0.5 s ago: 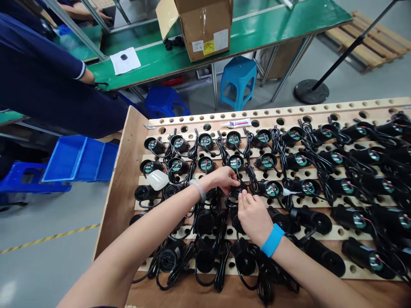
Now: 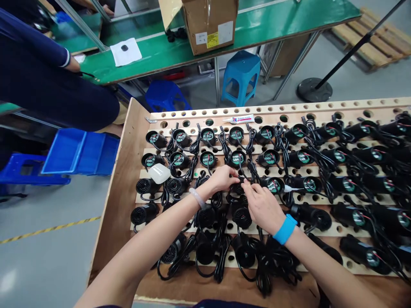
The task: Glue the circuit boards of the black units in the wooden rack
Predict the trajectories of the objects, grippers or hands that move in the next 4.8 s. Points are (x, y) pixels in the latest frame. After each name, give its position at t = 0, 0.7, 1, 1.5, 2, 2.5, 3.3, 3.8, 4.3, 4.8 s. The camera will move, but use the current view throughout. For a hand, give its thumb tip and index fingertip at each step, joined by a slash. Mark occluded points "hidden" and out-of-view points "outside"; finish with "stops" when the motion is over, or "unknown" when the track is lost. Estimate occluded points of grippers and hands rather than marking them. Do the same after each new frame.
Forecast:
small white glue bottle: (290, 189) (290, 189) (290, 189) (290, 189) (290, 189) (290, 189) (296, 196) (289, 185) (378, 216) (357, 215)
left hand: (239, 181)/(239, 181) (237, 182)/(237, 180) (242, 180)/(239, 182) (241, 179)/(238, 179) (242, 178)/(239, 179) (239, 176)/(237, 180) (233, 172)/(228, 172) (273, 213)/(274, 211) (295, 191)/(289, 190) (244, 217)/(257, 219)
right hand: (252, 198)/(243, 183) (250, 209)/(239, 191) (251, 207)/(237, 187) (245, 207)/(237, 185) (243, 204)/(237, 184) (229, 203)/(233, 195) (299, 197)/(299, 192) (283, 182)/(285, 182) (382, 219)/(363, 207) (360, 213)/(338, 201)

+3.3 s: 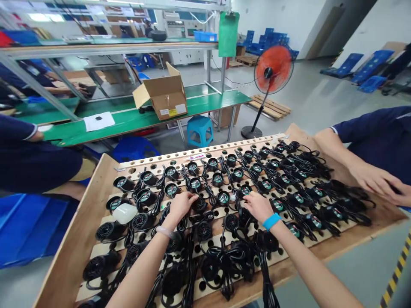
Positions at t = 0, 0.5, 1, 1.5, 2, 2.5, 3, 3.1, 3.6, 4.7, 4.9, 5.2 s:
small white glue bottle: (243, 203) (236, 196) (277, 197) (266, 200) (248, 188) (246, 176) (235, 177) (237, 175) (240, 181) (234, 184) stops
left hand: (195, 197)/(193, 199) (229, 221)/(231, 221) (242, 200)/(240, 201) (204, 229)/(215, 228) (215, 207)/(217, 200) (210, 206)/(215, 200) (225, 213)/(217, 195) (234, 215)/(221, 197) (223, 206)/(218, 190) (224, 221)/(227, 211) stops
right hand: (245, 204)/(246, 200) (233, 195)/(235, 195) (279, 198)/(275, 196) (267, 198)/(261, 196) (250, 188)/(247, 187) (247, 175)/(244, 178) (235, 177)/(235, 179) (236, 175)/(236, 177) (240, 182)/(239, 181) (232, 190)/(232, 189) stops

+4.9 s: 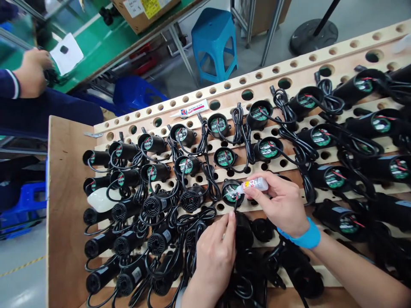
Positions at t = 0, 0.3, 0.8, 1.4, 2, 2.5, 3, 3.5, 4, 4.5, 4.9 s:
small white glue bottle: (254, 186) (255, 185) (255, 186) (256, 183) (253, 183) (254, 183) (281, 173) (298, 217) (267, 207) (266, 213) (266, 213)
round black vented cap: (250, 192) (250, 192) (250, 192) (250, 192) (250, 192) (250, 192) (250, 192) (236, 198) (221, 206) (226, 257) (264, 213)
left hand: (228, 228)/(235, 214) (229, 229)/(235, 214) (228, 229)/(234, 213) (230, 232)/(238, 217) (231, 232)/(238, 216) (231, 232)/(238, 216) (228, 230)/(236, 215) (256, 197)/(260, 184) (231, 215)/(225, 186) (238, 261)/(213, 247) (252, 239)/(230, 214)
right hand: (245, 189)/(247, 183) (246, 189)/(248, 184) (247, 188)/(247, 184) (249, 186)/(248, 182) (246, 185)/(247, 184) (245, 184)/(247, 183) (276, 175)/(274, 169) (294, 220)/(295, 205) (270, 208)/(262, 205) (287, 247)/(277, 227) (247, 227)/(237, 199)

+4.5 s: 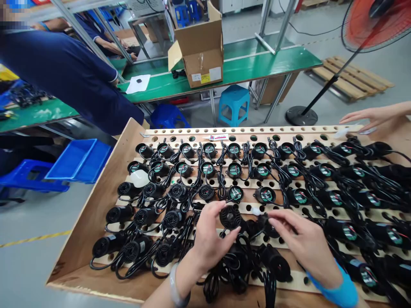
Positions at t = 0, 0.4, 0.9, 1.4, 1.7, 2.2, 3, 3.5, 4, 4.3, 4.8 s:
round black vented cap: (230, 217) (255, 196) (247, 191) (237, 192) (236, 193) (235, 192) (232, 193) (235, 194) (236, 194) stops
left hand: (236, 224)/(227, 204) (247, 211)/(239, 189) (224, 203)/(228, 199) (226, 203)/(229, 200) (226, 204)/(229, 199) (226, 205)/(229, 200) (233, 195)/(235, 197) (232, 197)/(231, 195) (231, 196)/(232, 192) (235, 193)/(234, 190) (235, 195)/(233, 190)
right hand: (266, 220)/(262, 212) (246, 198)/(241, 190) (247, 198)/(241, 184) (247, 200)/(234, 190) (246, 199)/(233, 190) (243, 196)/(231, 191) (240, 195)/(231, 191) (246, 200)/(229, 193) (240, 203)/(231, 188) (238, 202)/(232, 190) (237, 204)/(232, 191)

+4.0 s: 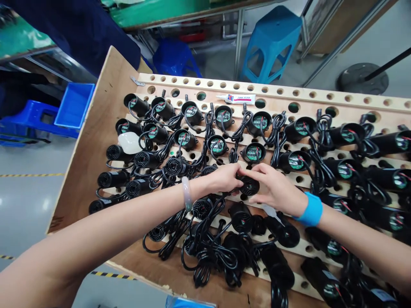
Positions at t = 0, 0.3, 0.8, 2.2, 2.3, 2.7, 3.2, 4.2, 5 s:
round black vented cap: (249, 184) (250, 183) (252, 185) (248, 180) (247, 179) (248, 177) (247, 175) (243, 176) (243, 176)
left hand: (241, 184)/(243, 179) (246, 182)/(246, 178) (246, 183)/(246, 177) (247, 177)/(245, 176) (249, 184)/(245, 176) (244, 189)/(246, 173) (245, 178)/(241, 172) (249, 208)/(247, 209) (243, 225)/(246, 221)
right hand: (251, 194)/(243, 174) (249, 193)/(244, 176) (246, 194)/(243, 176) (247, 187)/(242, 176) (246, 186)/(241, 175) (245, 183)/(241, 179) (243, 180)/(243, 180) outside/(345, 280) (263, 246)/(258, 221)

